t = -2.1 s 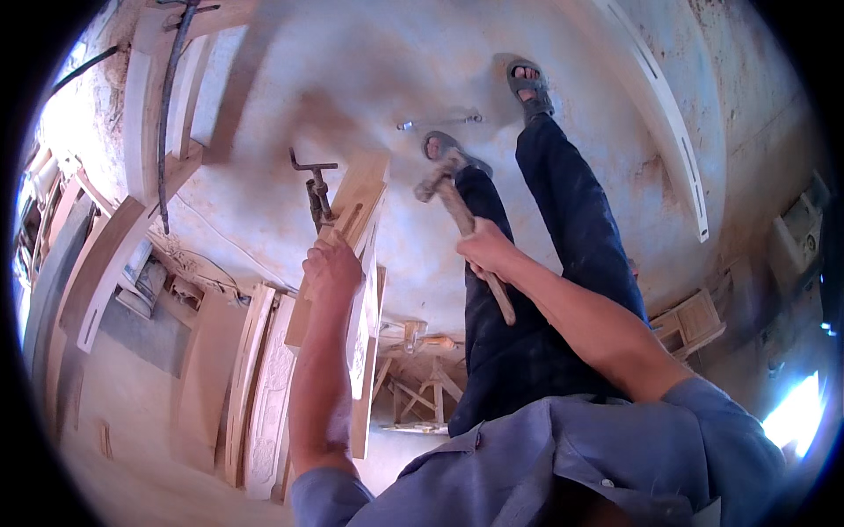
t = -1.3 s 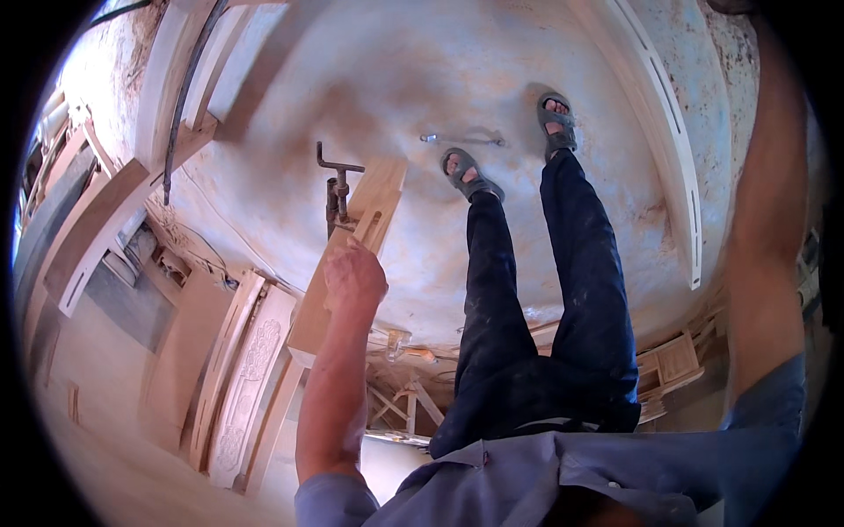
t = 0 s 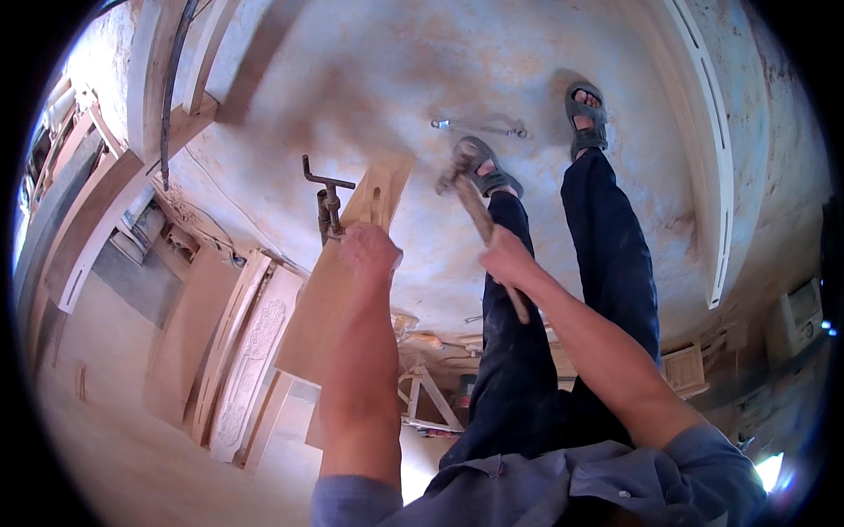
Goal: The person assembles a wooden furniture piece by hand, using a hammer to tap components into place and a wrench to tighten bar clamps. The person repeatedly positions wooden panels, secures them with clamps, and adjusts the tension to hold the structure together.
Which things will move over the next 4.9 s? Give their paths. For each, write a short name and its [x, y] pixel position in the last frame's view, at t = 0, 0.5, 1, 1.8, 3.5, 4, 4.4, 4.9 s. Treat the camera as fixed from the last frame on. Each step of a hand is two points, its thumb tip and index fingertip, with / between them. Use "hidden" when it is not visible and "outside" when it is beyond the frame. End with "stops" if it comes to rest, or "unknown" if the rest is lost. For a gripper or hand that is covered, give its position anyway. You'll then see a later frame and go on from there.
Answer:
wooden-handled hammer: [477, 213] [468, 156] [490, 162] hidden [450, 65] stops
long steel ring wrench: [479, 128] [479, 128] [479, 128] [479, 128] [491, 105] [433, 176] [401, 143] [408, 155]
short slotted wooden block: [373, 224] [375, 224] [382, 227] [335, 292] [362, 244] stops
carved wooden panel with posts: [316, 316] [320, 322] [319, 334] [326, 387] [337, 309] [317, 347] [314, 336] [304, 337]
long steel bar clamp: [327, 215] [326, 217] [326, 220] [316, 252] [327, 218] [297, 306] [297, 295] [291, 290]
left hand: [383, 248]/[366, 238] [385, 254]/[369, 246] [388, 254]/[370, 247] [323, 377]/[302, 356] [367, 384]/[337, 380] [295, 358]/[288, 351] [290, 366]/[293, 355] [297, 365]/[296, 355]
right hand: [488, 253]/[492, 246] [478, 191]/[483, 190] [463, 200]/[469, 183] unknown

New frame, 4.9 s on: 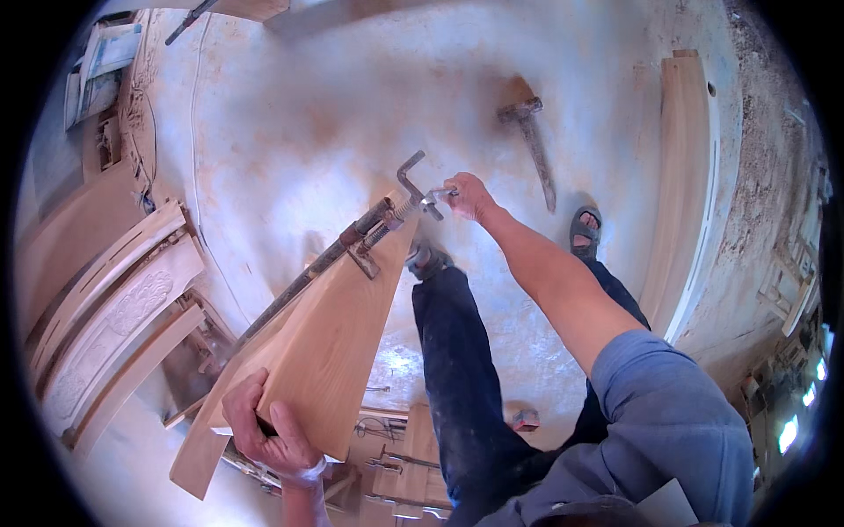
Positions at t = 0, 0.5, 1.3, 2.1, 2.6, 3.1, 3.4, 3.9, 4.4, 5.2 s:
long steel ring wrench: [444, 195] [462, 211] [461, 209] [478, 225] [479, 233] [480, 240] [480, 234] [409, 216] [202, 287] [224, 294]
carved wooden panel with posts: [301, 356] [263, 373] [272, 361] [224, 416] [204, 408] [202, 391] [198, 391] [218, 410] [237, 401] [226, 387]
long steel bar clamp: [314, 270] [314, 275] [314, 275] [308, 278] [298, 286] [297, 288] [300, 288] [206, 363] [214, 370] [210, 340]
left hand: [279, 403]/[268, 382] [282, 405]/[272, 387] [280, 402]/[266, 377] [292, 388]/[279, 374] [294, 390]/[284, 394] [293, 387]/[273, 375] [296, 387]/[279, 377] [296, 387]/[278, 376] [225, 401]/[225, 399] [230, 411]/[232, 403]
right hand: [437, 192]/[445, 194] [452, 215]/[464, 217] [461, 218]/[477, 227] [502, 266]/[507, 270] [501, 276]/[512, 287] [498, 283]/[512, 297] [495, 280]/[510, 298] [425, 266]/[438, 288] [268, 318]/[281, 323] [296, 335]/[300, 334]

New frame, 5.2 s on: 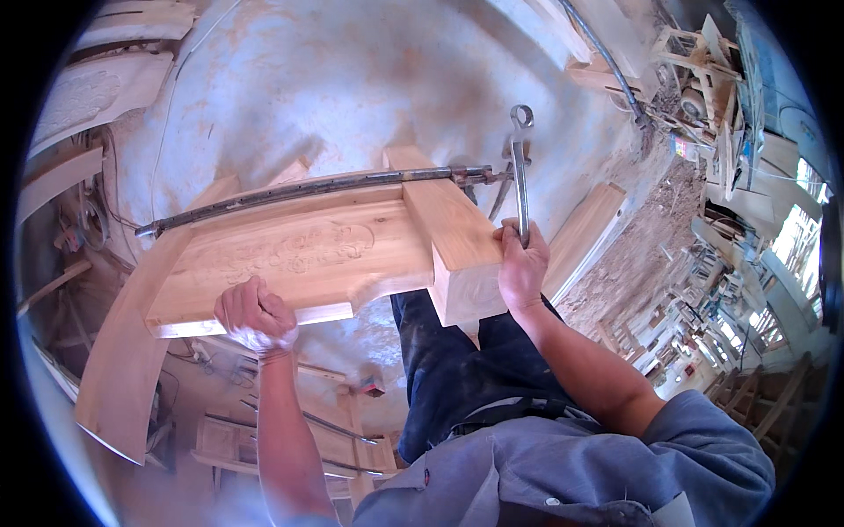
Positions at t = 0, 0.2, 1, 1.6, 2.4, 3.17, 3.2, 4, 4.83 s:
long steel ring wrench: [521, 184] [517, 186] [539, 195] [523, 267] [507, 302] [511, 239] [512, 239] [507, 184] [520, 162]
carved wooden panel with posts: [297, 253] [293, 257] [277, 262] [311, 280] [314, 289] [318, 274] [316, 274] [305, 263] [315, 262]
long steel bar clamp: [316, 186] [318, 186] [287, 191] [333, 210] [348, 221] [339, 205] [340, 207] [329, 209] [301, 220]
left hand: [263, 290]/[261, 281] [264, 297]/[261, 289] [277, 295]/[274, 287] [304, 338]/[298, 332] [308, 347]/[301, 341] [286, 322]/[281, 315] [285, 320]/[280, 312] [268, 290]/[266, 283] [273, 314]/[252, 308]
right hand: [507, 227]/[503, 227] [503, 230]/[500, 229] [525, 235]/[521, 231] [506, 298]/[502, 295] [493, 320]/[490, 315] [506, 275]/[502, 271] [507, 272]/[502, 268] [508, 230]/[502, 227] [514, 203]/[510, 203]

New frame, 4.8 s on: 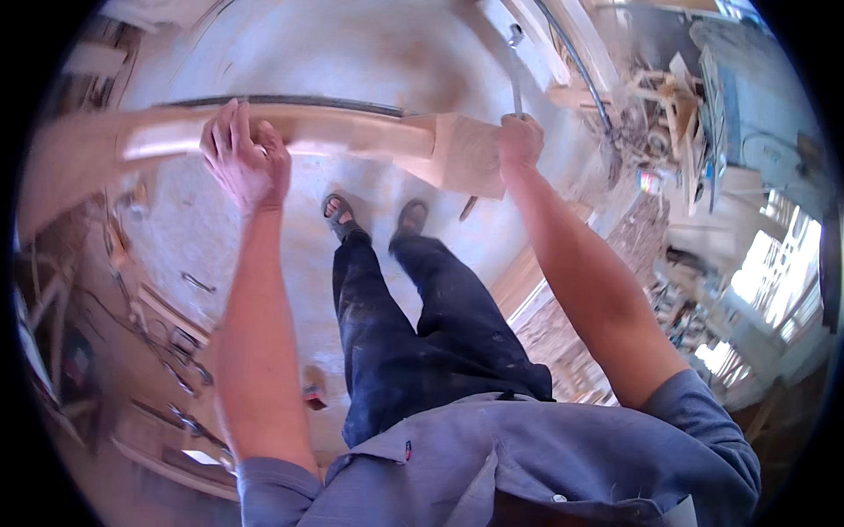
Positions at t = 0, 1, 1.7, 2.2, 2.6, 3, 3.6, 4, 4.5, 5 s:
long steel ring wrench: [516, 86] [509, 271] [424, 298] [402, 287] [375, 278] [373, 266] [309, 312] stops
carved wooden panel with posts: [310, 134] [281, 129] stops
long steel bar clamp: [310, 101] [485, 151] stops
left hand: [263, 127]/[249, 105] [378, 424]/[371, 418] [385, 458]/[383, 456] [357, 471]/[358, 471] [365, 476]/[366, 477] [357, 474]/[355, 469] [363, 470]/[363, 469] [368, 462]/[361, 454] [376, 463]/[368, 456] [395, 451]/[388, 444]
right hand: [507, 122]/[502, 128] [503, 322]/[504, 329] [434, 388]/[443, 391] [425, 379]/[430, 376] [411, 373]/[417, 376] [405, 367]/[410, 375] [432, 365]/[428, 351] [457, 371]/[456, 365] [471, 373]/[469, 367] [468, 355]/[466, 349]

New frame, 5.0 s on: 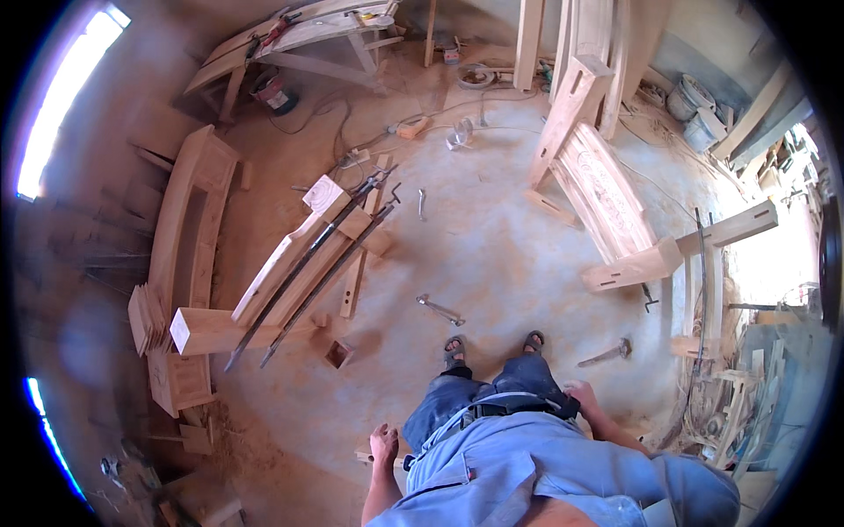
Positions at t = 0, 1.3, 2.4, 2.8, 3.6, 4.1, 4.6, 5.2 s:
long wooden slat with two holes: [364, 244] [364, 244] [352, 264] [344, 280] [355, 306] [418, 338] [526, 345] [570, 250]
left hand: [392, 430]/[385, 425] [436, 427]/[422, 419] [344, 307]/[335, 302] [328, 330]/[320, 319] [360, 400]/[347, 379] [379, 391]/[384, 393] [507, 338]/[504, 338] [573, 252]/[570, 249]
right hand: [565, 393]/[563, 391] [608, 386]/[606, 387] [458, 424]/[480, 417] [460, 421]/[483, 416] [430, 426]/[442, 412] [407, 415]/[408, 413] [550, 460]/[551, 453] [667, 238]/[670, 232]

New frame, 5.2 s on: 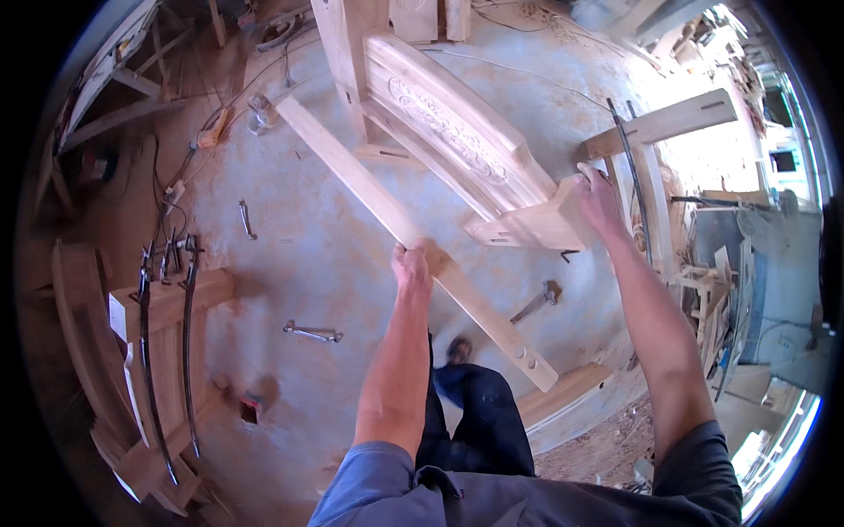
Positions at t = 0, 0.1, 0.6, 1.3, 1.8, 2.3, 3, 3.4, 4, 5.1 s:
carved wooden panel with posts: [448, 129] [448, 129] [451, 136] [452, 134] [456, 141] [486, 164] [451, 136] [453, 141] [451, 141] [448, 156]
long steel bar clamp: [568, 254] hidden hidden hidden hidden hidden hidden hidden hidden [557, 188]
long wooden slat with two holes: [413, 240] [421, 230] [426, 206] [436, 194] [437, 190] [440, 196] [437, 191] [398, 223] [374, 171] hidden
left hand: [420, 239]/[417, 234] [429, 226]/[424, 220] [435, 205]/[430, 201] [451, 195]/[442, 191] [451, 197]/[441, 195] [451, 193]/[442, 190] [455, 196]/[444, 193] [404, 221]/[398, 218] [453, 204]/[437, 194] [585, 201]/[579, 205]
right hand: [578, 180]/[581, 165] [565, 168]/[567, 162] [564, 184]/[563, 183] [567, 187]/[563, 183] [566, 187]/[561, 182] [565, 185]/[560, 181] [569, 189]/[564, 183] [569, 187]/[565, 183] [560, 181]/[563, 171] [540, 306]/[533, 304]

